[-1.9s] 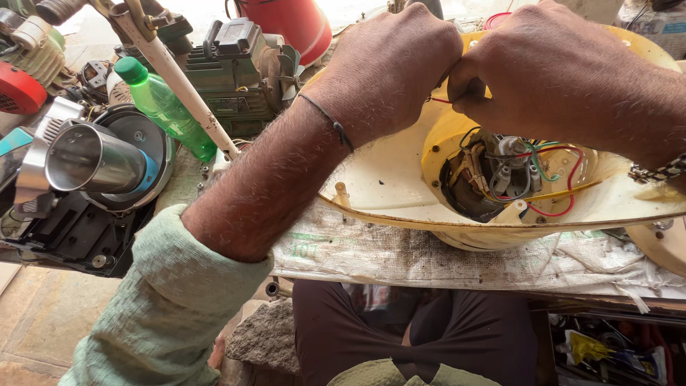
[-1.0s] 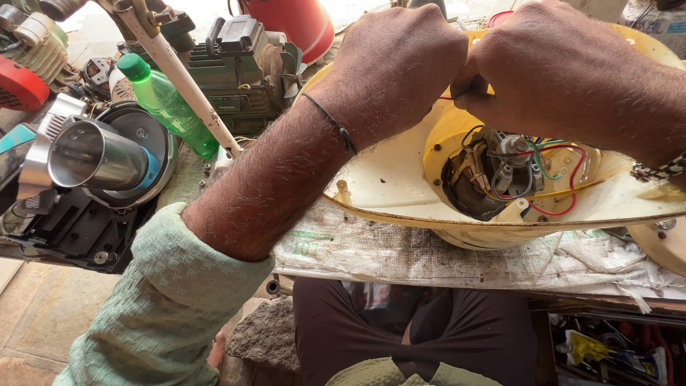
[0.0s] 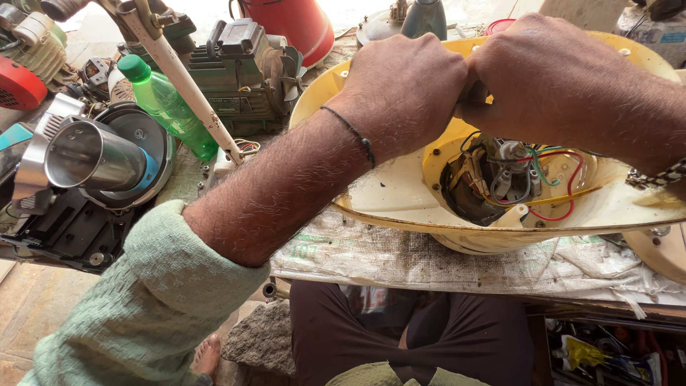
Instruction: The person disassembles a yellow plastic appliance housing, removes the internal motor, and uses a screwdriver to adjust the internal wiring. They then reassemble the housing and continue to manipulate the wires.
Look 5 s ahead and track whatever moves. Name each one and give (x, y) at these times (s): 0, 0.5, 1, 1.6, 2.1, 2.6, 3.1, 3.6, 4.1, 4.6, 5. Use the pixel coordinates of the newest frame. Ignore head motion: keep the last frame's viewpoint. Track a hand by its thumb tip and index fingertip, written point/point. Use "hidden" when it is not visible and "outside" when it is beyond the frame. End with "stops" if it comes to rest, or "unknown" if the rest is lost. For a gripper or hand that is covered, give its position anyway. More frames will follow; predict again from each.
left hand: (440, 93)/(445, 101) (452, 90)/(445, 92) (432, 101)/(431, 103) (451, 93)/(444, 99) (451, 102)/(446, 103) (448, 100)/(444, 110) (454, 101)/(440, 113) (439, 103)/(438, 105) (439, 91)/(433, 92) (443, 94)/(438, 99) (439, 97)/(436, 106)
right hand: (470, 110)/(485, 107) (470, 110)/(486, 101) (465, 112)/(484, 104) (471, 115)/(488, 104) (471, 115)/(496, 98) (486, 113)/(496, 109) (474, 116)/(493, 108) (475, 119)/(498, 108) (475, 105)/(501, 105) (490, 107)/(502, 98) (483, 114)/(506, 104)

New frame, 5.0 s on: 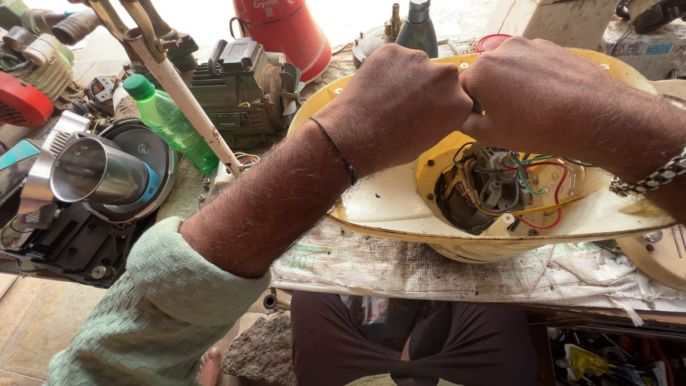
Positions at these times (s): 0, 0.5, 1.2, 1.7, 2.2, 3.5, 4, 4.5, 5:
yellow plastic appliance housing: (482, 175) (482, 175) (482, 175) (482, 175) (482, 175) (482, 175) (482, 175) (482, 175) (490, 156)
bunch of coloured wires: (521, 169) (521, 167) (523, 166) (524, 166) (522, 169) (526, 164) (534, 160) (551, 150) (502, 257)
left hand: (429, 110)/(427, 118) (420, 113)/(421, 113) (434, 99)/(433, 101) (443, 113)/(438, 123) (434, 120)/(431, 128) (431, 118)/(427, 121) (420, 125)/(419, 120) (417, 100)/(415, 107) (351, 80)/(359, 73)
right hand: (473, 125)/(495, 115) (464, 118)/(485, 115) (465, 117)/(494, 122) (473, 122)/(490, 121) (471, 130)/(482, 125) (465, 117)/(483, 119) (451, 130)/(464, 126) (469, 91)/(474, 67) (562, 57)/(548, 41)

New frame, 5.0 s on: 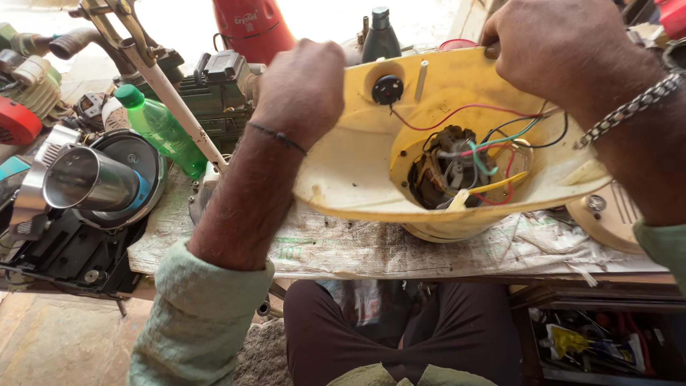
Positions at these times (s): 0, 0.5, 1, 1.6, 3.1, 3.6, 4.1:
yellow plastic appliance housing: (450, 145) (440, 165) (446, 173) (432, 171) stops
bunch of coloured wires: (498, 139) (498, 139) (498, 139) (498, 139) (448, 228) (446, 228) (454, 223)
left hand: (323, 83)/(330, 77) (325, 112)/(337, 92) (328, 175)/(331, 160) (402, 210)/(382, 203) (434, 257)/(425, 214) (435, 247)/(438, 230) (471, 221)/(444, 227)
right hand: (504, 56)/(492, 43) (556, 93)/(541, 86) (616, 148)/(616, 144) (474, 223)/(482, 210) (496, 223)/(492, 195) (485, 238)/(466, 208) (496, 245)/(476, 217)

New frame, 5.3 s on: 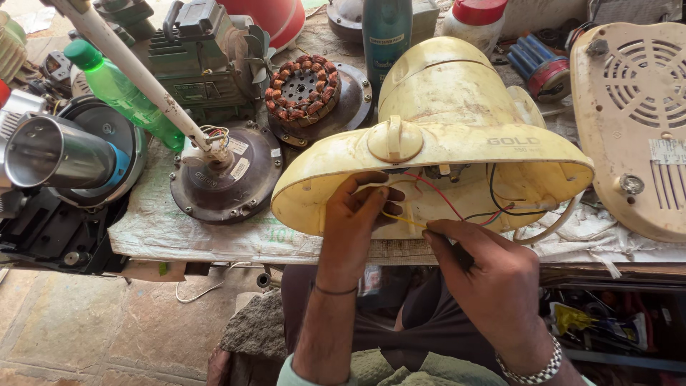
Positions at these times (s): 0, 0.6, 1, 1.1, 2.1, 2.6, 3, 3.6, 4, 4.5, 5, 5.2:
bunch of coloured wires: (439, 209) (425, 205) (404, 201) (407, 199) (413, 199) (421, 200) (419, 194) (414, 202) (410, 207) (399, 202) (398, 201) (404, 200)
left hand: (382, 190)/(387, 182) (399, 218)/(397, 189) (381, 202)/(370, 195) (386, 206)/(370, 208) (403, 195)/(416, 182) (388, 194)/(397, 184) (370, 198)/(372, 191) (373, 191)/(380, 199) (376, 195)/(372, 168) (373, 199)/(365, 186) (387, 185)/(380, 182) (394, 186)/(386, 185)
right hand: (434, 235)/(438, 222) (446, 202)/(440, 181) (417, 210)/(418, 196) (422, 205)/(426, 192) (436, 206)/(434, 187) (451, 200)/(437, 182) (461, 185)/(459, 168) (429, 190)/(423, 162) (419, 197)/(418, 178) (405, 189)/(411, 175) (404, 180)/(412, 172) (412, 174)/(421, 166)

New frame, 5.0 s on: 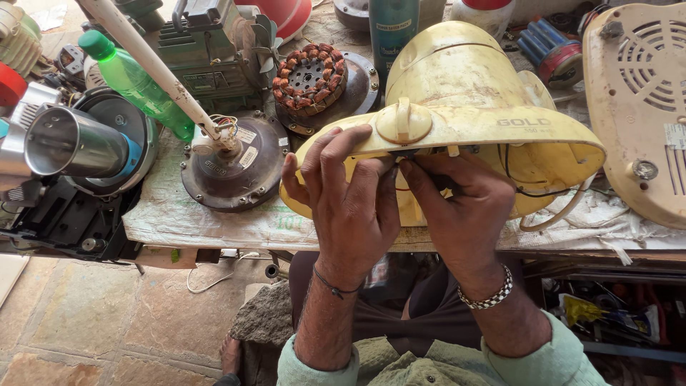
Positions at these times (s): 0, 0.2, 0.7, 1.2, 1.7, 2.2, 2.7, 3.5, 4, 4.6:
bunch of coloured wires: (403, 184) (409, 184) (403, 185) (411, 194) (426, 187) (431, 189) (436, 187) (420, 186) (427, 185) (434, 185)
left hand: (393, 168)/(385, 165) (399, 170)/(391, 169) (395, 175)/(383, 177) (384, 184)/(381, 175) (393, 167)/(404, 159) (388, 170)/(399, 159) (390, 165)/(402, 157) (393, 176)/(387, 159) (393, 164)/(392, 156) (406, 165)/(404, 157)
right hand: (409, 165)/(418, 156) (418, 158)/(427, 150) (413, 161)/(418, 150) (418, 166)/(426, 149) (453, 173)/(464, 162) (437, 158)/(451, 130) (446, 145)/(451, 125) (437, 148)/(441, 133) (446, 152)/(447, 130) (451, 147)/(455, 125)

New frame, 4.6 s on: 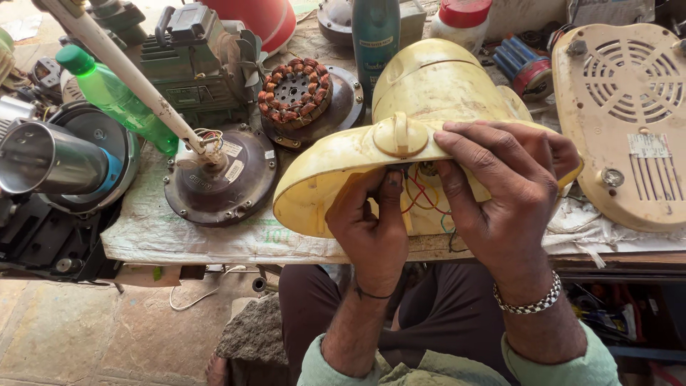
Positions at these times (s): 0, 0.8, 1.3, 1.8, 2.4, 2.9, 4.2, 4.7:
yellow plastic appliance housing: (431, 143) (430, 145) (426, 161) (423, 175) (422, 165) (425, 161) (421, 163) (429, 148)
bunch of coloured wires: (421, 196) (418, 198) (421, 208) (428, 218) (430, 215) (431, 212) (432, 215) (437, 208)
left hand: (393, 177)/(391, 169) (389, 186)/(384, 178) (398, 194)/(386, 181) (408, 202)/(398, 188) (411, 197)/(399, 184) (412, 197)/(402, 183) (416, 200)/(400, 182) (390, 179)/(391, 167)
right hand: (437, 159)/(440, 138) (431, 169)/(434, 138) (436, 184)/(435, 149) (442, 206)/(443, 165) (439, 203)/(443, 158) (439, 203)/(446, 156) (469, 195)/(486, 162) (496, 205)/(509, 197)

